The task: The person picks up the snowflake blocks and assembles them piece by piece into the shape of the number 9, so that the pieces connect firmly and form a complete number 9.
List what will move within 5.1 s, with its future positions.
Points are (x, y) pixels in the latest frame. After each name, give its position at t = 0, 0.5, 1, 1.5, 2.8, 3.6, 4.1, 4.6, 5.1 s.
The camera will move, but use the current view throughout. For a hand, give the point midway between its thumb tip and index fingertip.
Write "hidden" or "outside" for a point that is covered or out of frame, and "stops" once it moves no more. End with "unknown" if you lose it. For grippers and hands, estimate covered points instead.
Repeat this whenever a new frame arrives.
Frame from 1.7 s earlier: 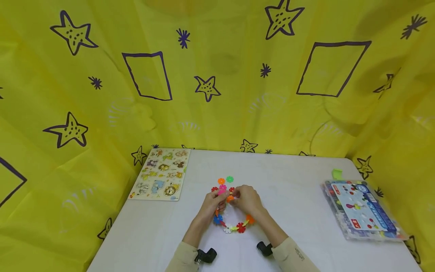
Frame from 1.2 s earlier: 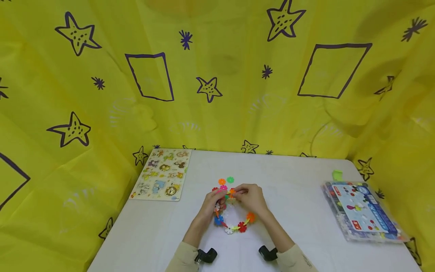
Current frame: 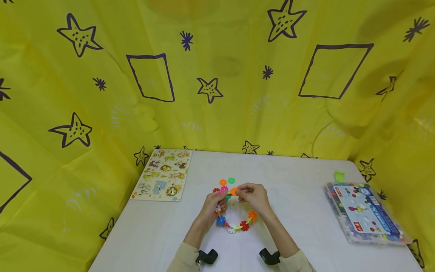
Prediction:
orange snowflake block: (235, 192) (234, 194) (230, 190) (227, 190) (225, 194) (222, 194) (219, 192) stops
right hand: (239, 192) (239, 194) (238, 190) (237, 206) (234, 195) (237, 193) (239, 195) (235, 187) (235, 189)

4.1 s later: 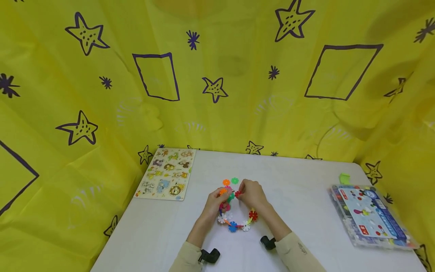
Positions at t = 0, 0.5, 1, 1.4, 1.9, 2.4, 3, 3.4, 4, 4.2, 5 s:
red snowflake block: (237, 194) (235, 188) (233, 191) (233, 193) (232, 194) (228, 190) (226, 191) (225, 191) (224, 191) (224, 192) hidden
left hand: (234, 194) (232, 194) (233, 195) (233, 197) (233, 198) (228, 193) (227, 193) (227, 192) (226, 192) (226, 192) (228, 195)
right hand: (243, 195) (239, 188) (238, 190) (237, 191) (236, 192) (236, 191) (234, 197) (234, 194) (234, 192) (234, 192) (232, 195)

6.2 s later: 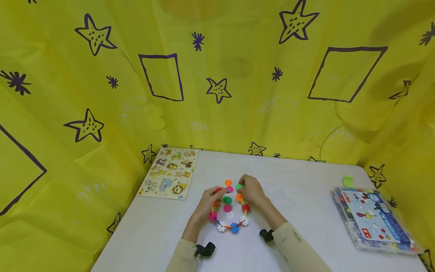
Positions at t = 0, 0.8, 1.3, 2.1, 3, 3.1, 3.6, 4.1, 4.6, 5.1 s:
light green snowflake block: (239, 187) (232, 189) (233, 191) (229, 192) (223, 192) stops
magenta snowflake block: (228, 208) (228, 208) (228, 208) (228, 208) (227, 208) (227, 207) (228, 210) (231, 191) (231, 192) hidden
right hand: (241, 188) (236, 188) (238, 189) (238, 188) (230, 209) (230, 210) (233, 210) (234, 194) stops

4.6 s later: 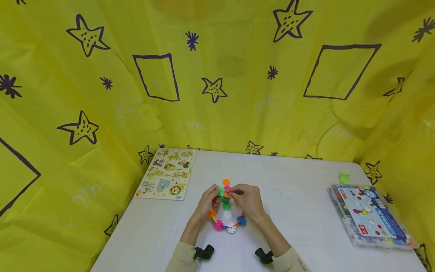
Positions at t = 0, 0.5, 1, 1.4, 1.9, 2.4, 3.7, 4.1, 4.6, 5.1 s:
right hand: (231, 194) (232, 194) (239, 199) (240, 194) (236, 191) (237, 189) (234, 189) (237, 187) (231, 196) (234, 194)

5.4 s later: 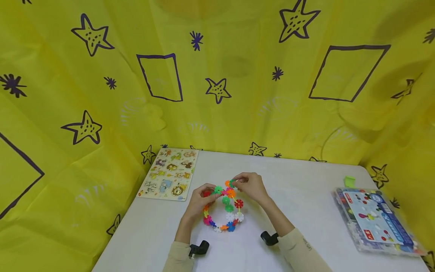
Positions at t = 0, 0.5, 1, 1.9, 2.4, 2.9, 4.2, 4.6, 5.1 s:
green snowflake block: (232, 184) (224, 183) (222, 185) (224, 192) (223, 192) (224, 194) (221, 195) hidden hidden
pink snowflake block: (230, 191) (230, 191) hidden hidden hidden hidden (230, 190) (223, 182) (218, 183)
right hand: (236, 184) (227, 181) (225, 183) (224, 184) (223, 185) (224, 186) (232, 192) (227, 181) (223, 181)

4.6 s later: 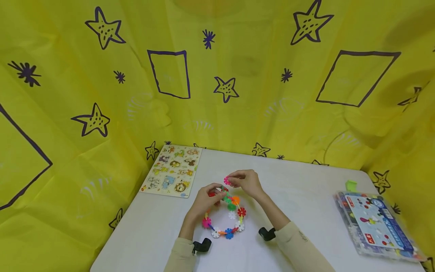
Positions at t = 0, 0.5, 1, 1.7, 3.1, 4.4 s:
pink snowflake block: (227, 181) (223, 181) (221, 182) (220, 186) stops
right hand: (231, 180) (227, 180) (225, 180) (223, 185) (225, 190) (235, 184)

